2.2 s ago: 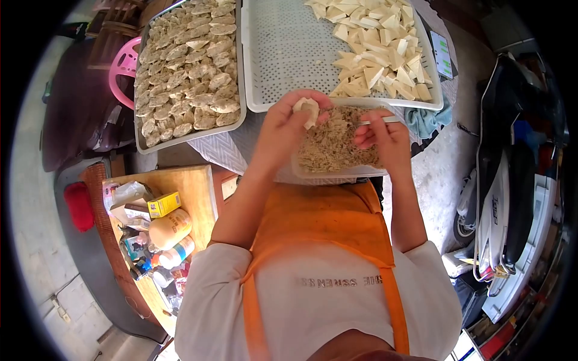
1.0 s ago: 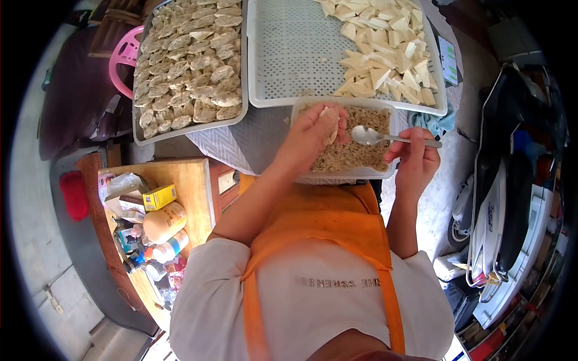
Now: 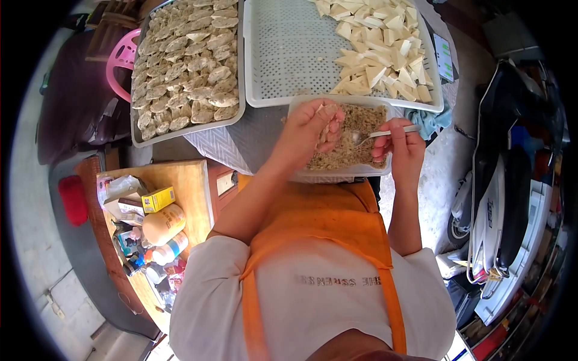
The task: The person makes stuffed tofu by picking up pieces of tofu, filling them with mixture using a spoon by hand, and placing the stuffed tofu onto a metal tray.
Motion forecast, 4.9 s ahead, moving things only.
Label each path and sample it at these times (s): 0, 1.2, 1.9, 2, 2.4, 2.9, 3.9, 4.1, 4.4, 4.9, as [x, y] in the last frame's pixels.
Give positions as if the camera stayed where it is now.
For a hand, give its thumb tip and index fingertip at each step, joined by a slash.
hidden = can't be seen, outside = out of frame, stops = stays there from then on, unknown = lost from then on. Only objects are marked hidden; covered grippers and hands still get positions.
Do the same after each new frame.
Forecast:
metal spoon: [381, 134] [356, 122] [378, 131] [378, 132] [379, 134] [387, 128] [370, 138] [397, 130] [369, 138] [368, 139]
triangular tofu piece: [322, 125] [324, 117] hidden hidden hidden [335, 117] [330, 120] [321, 122] [321, 125] [321, 130]
left hand: [331, 104]/[340, 117] [305, 89]/[332, 101] [338, 110]/[337, 133] [335, 109]/[337, 133] [329, 106]/[332, 127] [336, 124]/[343, 105] [334, 105]/[342, 113] [326, 100]/[336, 113] [332, 108]/[336, 129] [327, 110]/[328, 132]
right hand: [395, 121]/[383, 128] [378, 118]/[368, 119] [393, 123]/[382, 129] [391, 124]/[381, 130] [394, 126]/[382, 132] [409, 119]/[395, 123] [375, 130]/[374, 132] [411, 125]/[401, 129] [376, 129]/[370, 137] [375, 129]/[370, 138]

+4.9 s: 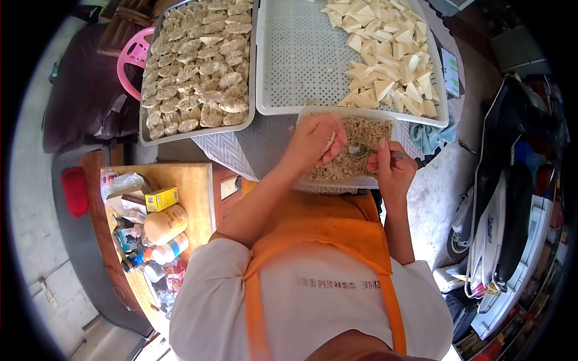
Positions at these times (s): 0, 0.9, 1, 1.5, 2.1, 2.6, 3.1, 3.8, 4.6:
metal spoon: [374, 152] [372, 154] [373, 154] [383, 155] [391, 149] [373, 152] stops
triangular tofu piece: [329, 142] [331, 145] [337, 145] [367, 145] [337, 131] hidden hidden [335, 132] [330, 136]
left hand: [335, 122]/[335, 144] [343, 120]/[333, 145] [340, 118]/[331, 144] [368, 140]/[368, 137] [345, 122]/[353, 122] [342, 126]/[340, 140] [332, 119]/[331, 137] [345, 117]/[354, 125] [331, 105]/[344, 119]
right hand: [380, 143]/[375, 151] [383, 142]/[376, 150] [384, 142]/[377, 150] [389, 144]/[379, 150] [406, 145]/[396, 146] [381, 149]/[377, 155] [380, 149]/[376, 156] [381, 149]/[377, 157] [377, 147]/[375, 151]

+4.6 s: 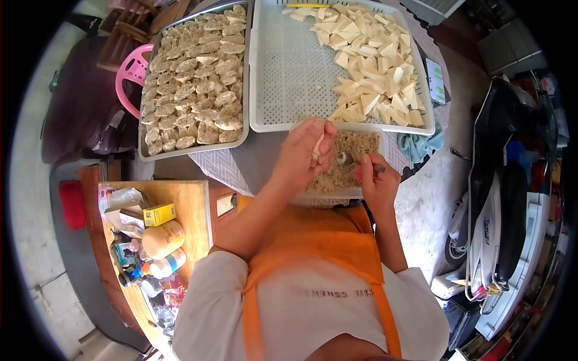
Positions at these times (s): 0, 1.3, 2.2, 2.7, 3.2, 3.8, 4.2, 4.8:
metal spoon: [359, 163] [359, 164] [381, 160] [362, 164] [361, 164] [364, 165] [380, 162] [373, 162]
triangular tofu piece: [318, 149] hidden [315, 137] [305, 148] [303, 141] [318, 140] [341, 151] [310, 146]
left hand: [318, 120]/[330, 133] [316, 120]/[316, 144] [321, 126]/[329, 127] [305, 120]/[312, 135] [298, 110]/[310, 124] [308, 113]/[327, 128] [339, 158]/[345, 140] [312, 122]/[321, 138]
right hand: [364, 158]/[362, 162] [363, 159]/[361, 163] [400, 158]/[390, 157] [368, 158]/[363, 162] [367, 158]/[362, 162] [372, 160]/[366, 162] [392, 153]/[381, 156] [387, 156]/[380, 159]

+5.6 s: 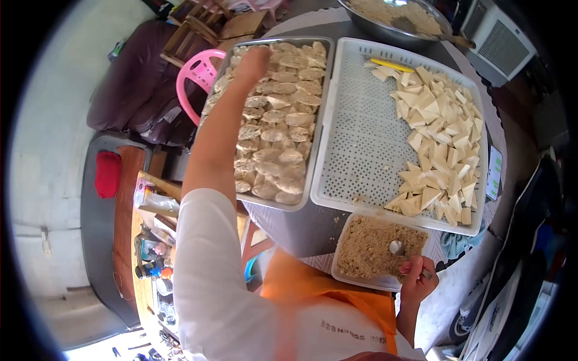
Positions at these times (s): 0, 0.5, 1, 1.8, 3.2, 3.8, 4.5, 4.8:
metal spoon: [409, 259] [410, 259] [409, 262] [390, 287] [404, 254] [403, 274] [422, 272] [405, 269]
triangular tofu piece: hidden hidden [398, 106] [372, 240] [360, 240] [385, 254] [375, 250] [376, 247]
left hand: [267, 57]/[269, 53] [391, 88]/[390, 84] [394, 118]/[393, 109] [374, 243]/[386, 225] [364, 242]/[380, 226] [382, 256]/[396, 247] [383, 245]/[389, 246] [377, 231]/[389, 238]
right hand: [418, 258]/[412, 262] [418, 259]/[412, 262] [417, 261]/[412, 263] [394, 289]/[392, 292] [419, 249]/[407, 250] [398, 268]/[399, 264] [444, 272]/[432, 271] [423, 269]/[412, 268]

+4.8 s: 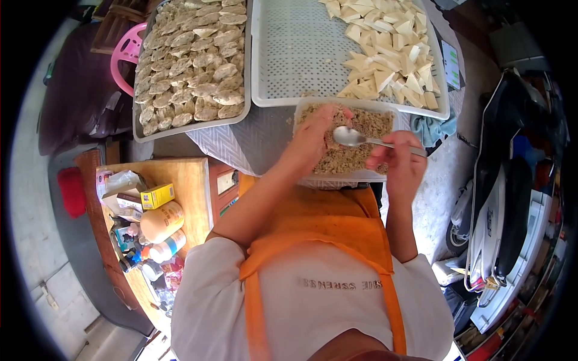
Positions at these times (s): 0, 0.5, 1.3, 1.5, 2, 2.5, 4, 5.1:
metal spoon: [377, 142] [372, 149] [376, 141] [376, 142] [383, 144] [388, 140] [386, 159] [380, 142]
left hand: [331, 106]/[349, 115] [323, 101]/[342, 113] [346, 123]/[342, 148] [337, 118]/[334, 147] [346, 112]/[354, 132] [321, 101]/[350, 124] [357, 130]/[349, 109] [329, 112]/[353, 132]
right hand: [399, 137]/[386, 141] [393, 139]/[381, 143] [382, 136]/[379, 142] [383, 137]/[379, 141] [391, 137]/[383, 141] [408, 140]/[397, 137] [395, 155]/[385, 153] [402, 137]/[388, 140]

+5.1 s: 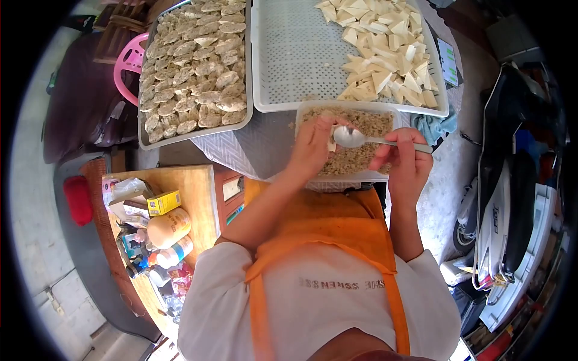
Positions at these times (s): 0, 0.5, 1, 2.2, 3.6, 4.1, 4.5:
metal spoon: [379, 141] [386, 141] [382, 142] [374, 137] [379, 136] [361, 150] [357, 154]
triangular tofu piece: [333, 138] [326, 141] [335, 131] [166, 19] hidden hidden hidden
triangular tofu piece: hidden hidden hidden hidden [288, 57] [321, 114] [340, 131]
left hand: [328, 113]/[353, 133] [327, 116]/[343, 135] [336, 113]/[350, 111] [171, 17]/[165, 16] [290, 51]/[296, 40] [322, 116]/[332, 90] [339, 133]/[356, 112]
right hand: [400, 134]/[387, 139] [400, 137]/[391, 140] [391, 137]/[383, 139] [386, 133]/[381, 137] [391, 133]/[384, 136] [368, 158]/[366, 154] [359, 156]/[358, 152]

